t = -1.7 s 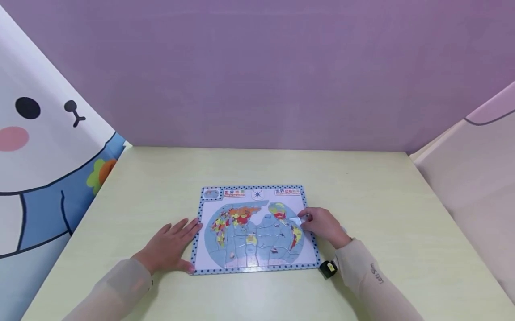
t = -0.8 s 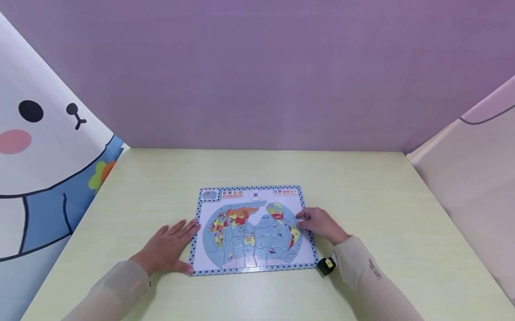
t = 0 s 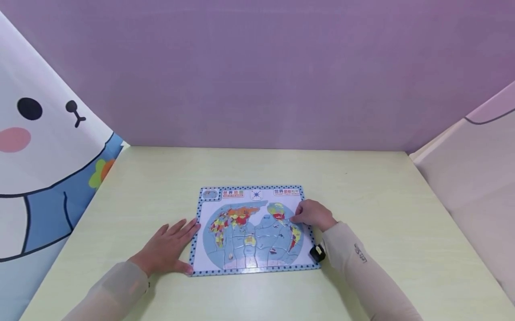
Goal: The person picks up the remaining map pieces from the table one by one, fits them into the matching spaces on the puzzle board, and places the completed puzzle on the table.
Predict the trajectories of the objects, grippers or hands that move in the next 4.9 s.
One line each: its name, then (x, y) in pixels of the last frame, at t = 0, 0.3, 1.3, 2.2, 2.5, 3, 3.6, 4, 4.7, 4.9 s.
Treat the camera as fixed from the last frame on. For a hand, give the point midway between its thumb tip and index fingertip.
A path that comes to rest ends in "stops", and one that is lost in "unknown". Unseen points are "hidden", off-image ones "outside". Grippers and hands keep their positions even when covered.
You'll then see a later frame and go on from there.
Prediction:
blue puzzle piece with red mark: hidden hidden (334, 226) (334, 226) (334, 226) (330, 227) (324, 224) (321, 214) (308, 211) (304, 211)
right hand: (293, 221) (296, 218) (339, 227) (340, 233) (340, 234) (336, 233) (329, 222) (326, 211) (313, 207) (309, 206)

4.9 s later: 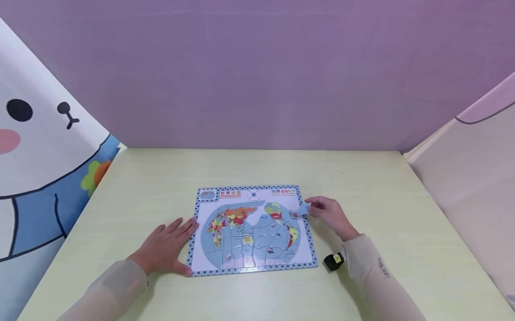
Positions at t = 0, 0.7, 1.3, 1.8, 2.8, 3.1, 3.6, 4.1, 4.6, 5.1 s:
blue puzzle piece with red mark: (301, 210) (288, 209) (273, 207) (265, 209) (267, 205) (273, 217) (278, 224) (277, 223) (268, 218) (262, 212)
right hand: (306, 206) (292, 203) (277, 200) (265, 201) (263, 196) (266, 208) (275, 226) (274, 227) (272, 217) (266, 208)

